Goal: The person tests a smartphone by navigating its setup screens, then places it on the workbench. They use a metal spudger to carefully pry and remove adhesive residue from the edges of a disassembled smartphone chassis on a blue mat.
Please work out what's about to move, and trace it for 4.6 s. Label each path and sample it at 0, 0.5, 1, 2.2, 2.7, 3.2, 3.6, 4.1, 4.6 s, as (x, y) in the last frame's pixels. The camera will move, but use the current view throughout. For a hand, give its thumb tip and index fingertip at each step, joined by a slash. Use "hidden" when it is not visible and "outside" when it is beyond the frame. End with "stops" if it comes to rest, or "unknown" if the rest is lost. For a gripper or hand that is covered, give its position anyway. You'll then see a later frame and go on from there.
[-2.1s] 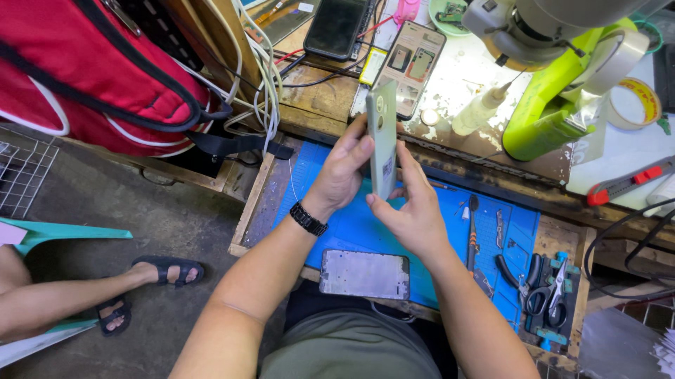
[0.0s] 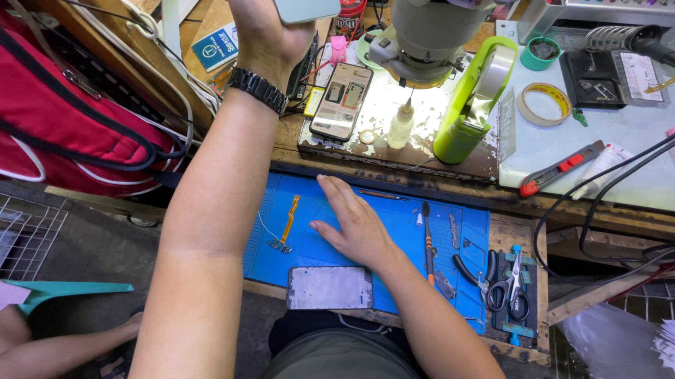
pale green smartphone: hidden hidden (312, 2) (327, 194) (326, 196) (327, 194) (309, 145) (317, 155) (324, 164)
right hand: (312, 227)/(322, 177) (314, 228)/(319, 180) (314, 230)/(317, 182) (334, 205)/(340, 174) (326, 210)/(329, 178) (339, 200)/(349, 176) (345, 199)/(354, 178) (340, 200)/(344, 178) (336, 201)/(341, 176)

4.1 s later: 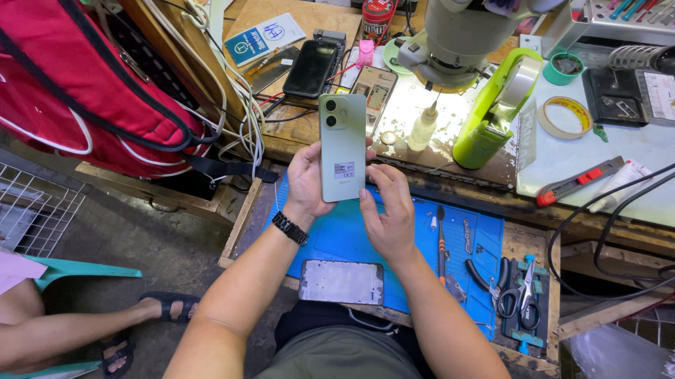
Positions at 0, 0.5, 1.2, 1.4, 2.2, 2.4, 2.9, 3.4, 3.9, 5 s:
pale green smartphone: (343, 147) (348, 157) (352, 162) (354, 161) (352, 161) (353, 162) (360, 161) (363, 158) (361, 159) (339, 154)
left hand: (319, 141)/(357, 131) (347, 162)/(345, 132) (337, 165)/(333, 139) (329, 165)/(332, 141) (328, 165)/(329, 142) (330, 166)/(331, 143) (335, 167)/(340, 147) (336, 159)/(347, 144) (336, 160)/(346, 147) (316, 157)/(324, 144)
right hand: (362, 191)/(368, 170) (358, 193)/(365, 169) (369, 188)/(375, 157) (371, 187)/(377, 156) (357, 194)/(371, 153) (358, 195)/(372, 154) (363, 190)/(379, 154) (367, 191)/(385, 153) (367, 192)/(383, 154) (369, 202)/(358, 187)

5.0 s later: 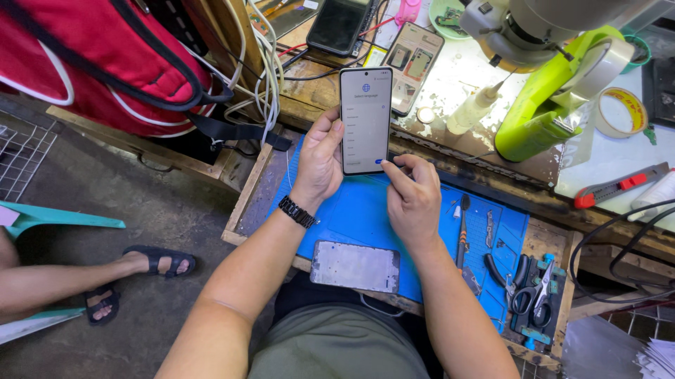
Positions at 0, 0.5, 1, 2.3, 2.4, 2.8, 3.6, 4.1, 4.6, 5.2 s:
pale green smartphone: (365, 120) (364, 119) (377, 130) (358, 117) (359, 118) (365, 122) stops
left hand: (338, 121)/(348, 106) (337, 121)/(347, 106) (350, 131)/(361, 116) (332, 120)/(341, 105) (333, 121)/(342, 106) (338, 124)/(347, 109) stops
right hand: (393, 179)/(384, 162) (392, 181)/(382, 162) (394, 173)/(393, 147) (386, 184)/(377, 159) (387, 183)/(378, 157) (390, 182)/(382, 156) (393, 181)/(382, 164) (392, 182)/(381, 163) (394, 180)/(384, 159) (392, 182)/(380, 165)

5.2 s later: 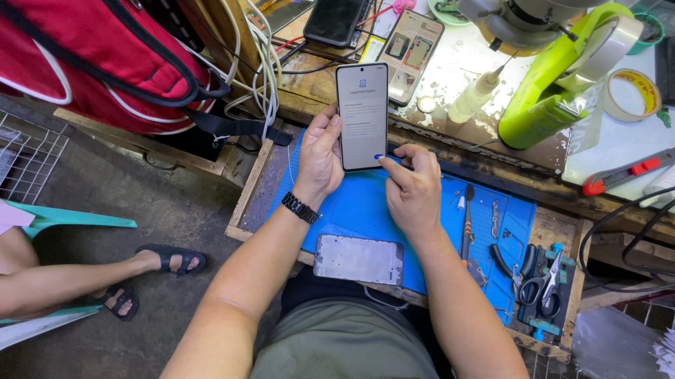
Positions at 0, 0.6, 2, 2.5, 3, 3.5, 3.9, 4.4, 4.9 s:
pale green smartphone: (363, 116) (363, 116) (368, 119) (368, 120) (367, 120) (365, 119) (368, 120) (373, 125) (368, 122)
left hand: (335, 118)/(345, 103) (336, 118)/(344, 103) (340, 121)/(349, 106) (341, 121)/(350, 107) (340, 121)/(349, 107) (339, 120)/(349, 106) (341, 120)/(351, 108) stops
right hand: (392, 175)/(379, 158) (393, 177)/(381, 157) (392, 175)/(382, 150) (397, 173)/(389, 148) (396, 174)/(384, 155) (393, 176)/(381, 161) (395, 176)/(385, 155) (399, 165)/(398, 138) (388, 168)/(402, 139)

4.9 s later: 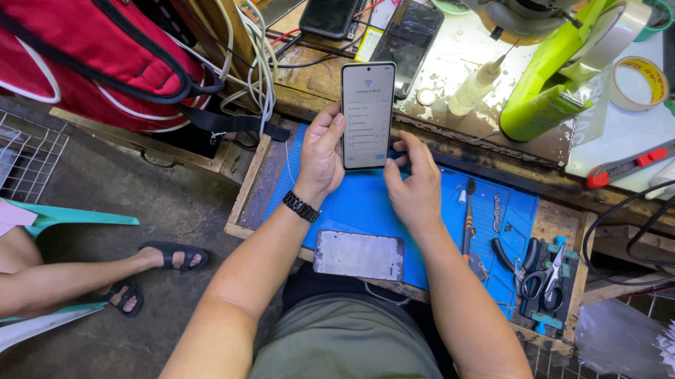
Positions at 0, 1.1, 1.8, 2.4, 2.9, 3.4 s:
right hand: (388, 162)/(402, 131) (374, 168)/(393, 131) (376, 166)/(392, 130) (387, 159)/(386, 129) (380, 165)/(388, 127) (376, 170)/(388, 122)

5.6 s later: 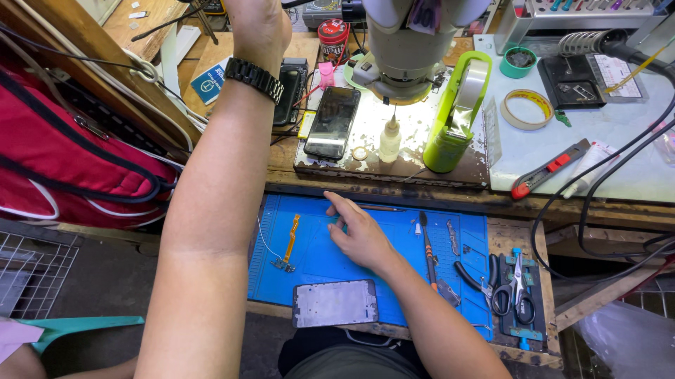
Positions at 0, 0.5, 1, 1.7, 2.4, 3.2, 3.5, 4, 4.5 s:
pale green smartphone: hidden hidden hidden (304, 39) (302, 24) (306, 102) (344, 150) (349, 155) (336, 157)
right hand: (330, 229)/(327, 192) (330, 228)/(326, 192) (328, 228)/(324, 191) (328, 229)/(324, 192) (328, 230)/(323, 195) (340, 212)/(355, 173) (342, 209)/(368, 168) (352, 204)/(361, 179) (355, 203)/(351, 183)

